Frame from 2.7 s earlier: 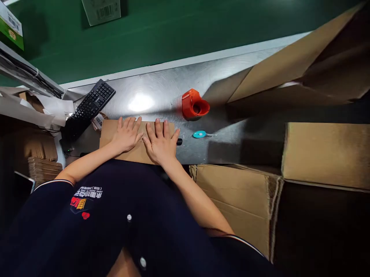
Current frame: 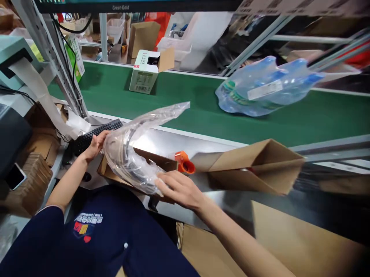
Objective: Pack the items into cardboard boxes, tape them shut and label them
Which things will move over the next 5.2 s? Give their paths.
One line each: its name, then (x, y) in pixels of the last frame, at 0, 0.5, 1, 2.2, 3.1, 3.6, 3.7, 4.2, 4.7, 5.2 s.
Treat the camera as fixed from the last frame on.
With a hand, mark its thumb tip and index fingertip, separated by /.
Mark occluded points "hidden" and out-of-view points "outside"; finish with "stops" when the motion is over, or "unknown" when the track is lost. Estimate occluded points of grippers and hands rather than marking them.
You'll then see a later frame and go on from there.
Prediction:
small brown cardboard box: (140, 172) (140, 172) (140, 172) (140, 171) (143, 163) (146, 166) (145, 166) (143, 165) (145, 168) (141, 170)
tan curved part in clear plastic bag: (134, 154) (130, 169) (134, 169) (134, 167) (138, 159) (138, 161) (136, 160) (135, 161) (142, 170) (134, 168)
left hand: (92, 132)/(116, 133) (127, 158)/(140, 138) (138, 159)/(153, 138) (137, 167)/(147, 166) (144, 167)/(144, 158) (138, 165)/(143, 158) (138, 164)/(142, 159) (136, 162)/(143, 157) (141, 178)/(156, 181) (134, 173)/(153, 177)
right hand: (160, 184)/(151, 184) (156, 193)/(147, 193) (156, 195)/(146, 193) (159, 183)/(154, 177) (172, 179)/(175, 165) (153, 182)/(153, 184) (152, 182)/(153, 183) (148, 188)/(147, 190) (176, 188)/(183, 177) (173, 190)/(166, 179)

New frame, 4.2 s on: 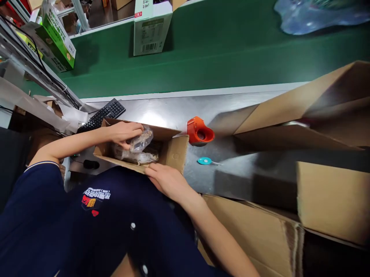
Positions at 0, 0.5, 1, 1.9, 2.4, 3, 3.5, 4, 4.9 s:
small brown cardboard box: (142, 148) (145, 150) (141, 153) (137, 146) (139, 147) (134, 148) (137, 147) (136, 148) (134, 144)
tan curved part in clear plastic bag: (134, 145) (144, 152) (135, 151) (130, 143) (130, 142) (129, 145) (134, 145) (131, 151) (131, 151)
left hand: (132, 147)/(140, 138) (142, 161)/(159, 161) (132, 158)/(153, 159) (142, 156)/(154, 148) (143, 166)/(163, 159) (103, 124)/(107, 114) (138, 158)/(153, 155) (139, 156)/(153, 153) (144, 142)/(138, 128)
right hand: (149, 171)/(149, 173) (181, 166)/(189, 152) (178, 168)/(170, 157) (159, 154)/(156, 140) (156, 155)/(155, 144) (152, 153)/(149, 142) (155, 151)/(152, 143) (136, 121)/(139, 121) (130, 159)/(146, 135)

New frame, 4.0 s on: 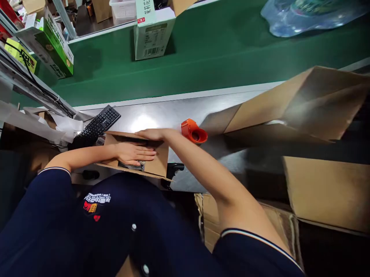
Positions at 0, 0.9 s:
left hand: (140, 165)/(153, 160) (143, 150)/(135, 135)
right hand: (133, 129)/(136, 128) (132, 170)/(145, 144)

